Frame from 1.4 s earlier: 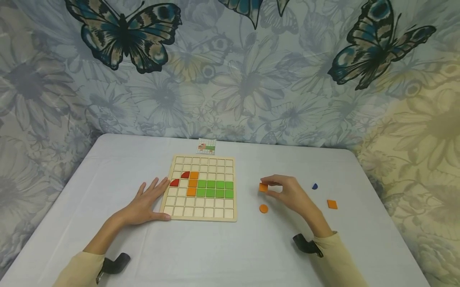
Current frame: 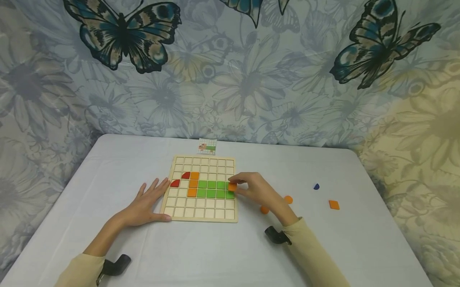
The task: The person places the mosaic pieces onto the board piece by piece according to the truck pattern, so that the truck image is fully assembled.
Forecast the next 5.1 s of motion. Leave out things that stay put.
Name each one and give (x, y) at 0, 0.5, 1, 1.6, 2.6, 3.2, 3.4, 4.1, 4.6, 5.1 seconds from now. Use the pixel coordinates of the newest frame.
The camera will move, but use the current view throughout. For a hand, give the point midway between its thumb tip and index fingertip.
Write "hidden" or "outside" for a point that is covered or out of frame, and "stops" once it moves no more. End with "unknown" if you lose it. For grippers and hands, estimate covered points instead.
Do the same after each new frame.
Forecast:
orange square tile: (233, 187) (220, 187) (205, 189) (195, 190) (183, 191) stops
right hand: (237, 188) (224, 188) (209, 190) (197, 192) (186, 193) (188, 193) (193, 192) (218, 190) (236, 190) (260, 189)

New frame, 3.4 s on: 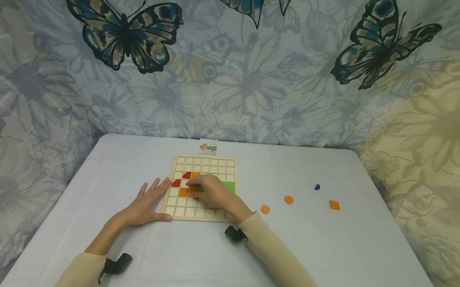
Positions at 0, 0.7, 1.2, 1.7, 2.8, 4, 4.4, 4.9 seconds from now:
orange square tile: (334, 205) (334, 205) (334, 205) (334, 205) hidden (334, 204) (331, 203) (321, 197)
right hand: (194, 191) (219, 189) (236, 190) (261, 188) (309, 193) (343, 206) (341, 203) (331, 198)

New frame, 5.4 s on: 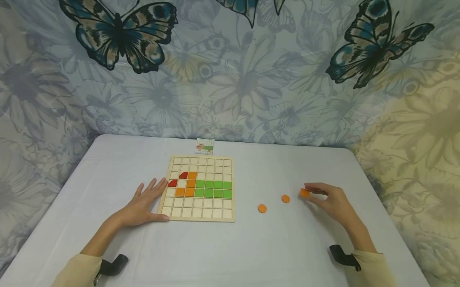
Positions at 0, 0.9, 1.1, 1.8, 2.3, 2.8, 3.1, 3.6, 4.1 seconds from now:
orange square tile: (305, 193) (287, 190) (281, 188) (260, 186) (246, 185) (237, 185) (229, 187) (215, 187) (205, 187)
right hand: (314, 193) (296, 190) (290, 189) (267, 187) (253, 186) (243, 186) (234, 188) (220, 187) (210, 188)

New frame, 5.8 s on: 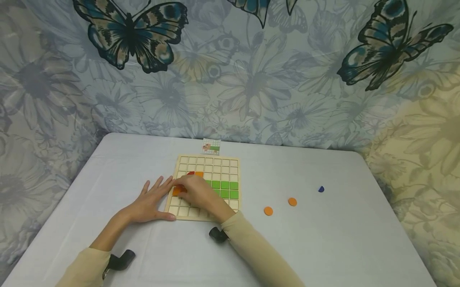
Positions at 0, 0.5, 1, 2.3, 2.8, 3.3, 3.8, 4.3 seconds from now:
right hand: (180, 191) (180, 190) (184, 191) (255, 180) (288, 183) (314, 183) (329, 185) (329, 186)

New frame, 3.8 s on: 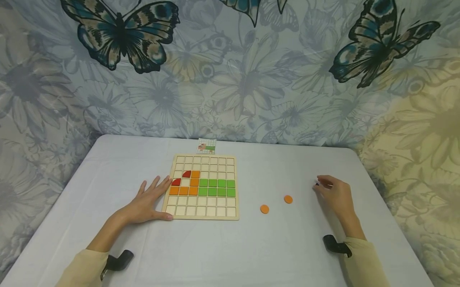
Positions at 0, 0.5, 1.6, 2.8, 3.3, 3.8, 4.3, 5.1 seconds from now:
blue semicircle tile: (317, 185) (316, 184) (311, 183) (280, 175) (267, 176) (257, 176) (244, 175) (221, 179)
right hand: (323, 182) (324, 183) (320, 182) (286, 174) (274, 175) (263, 175) (250, 174) (225, 178)

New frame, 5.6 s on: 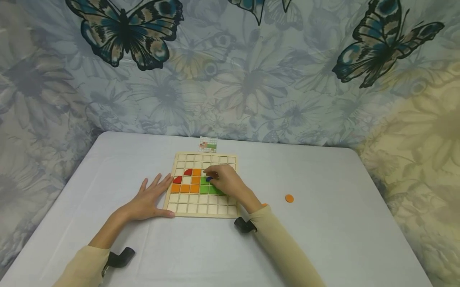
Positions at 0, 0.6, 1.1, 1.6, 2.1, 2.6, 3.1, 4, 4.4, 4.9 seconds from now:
blue semicircle tile: (209, 179) (198, 177) (185, 180) stops
right hand: (213, 177) (201, 176) (190, 178) (187, 180) (187, 180) (194, 175) (211, 177) (246, 187) (258, 192) (272, 201)

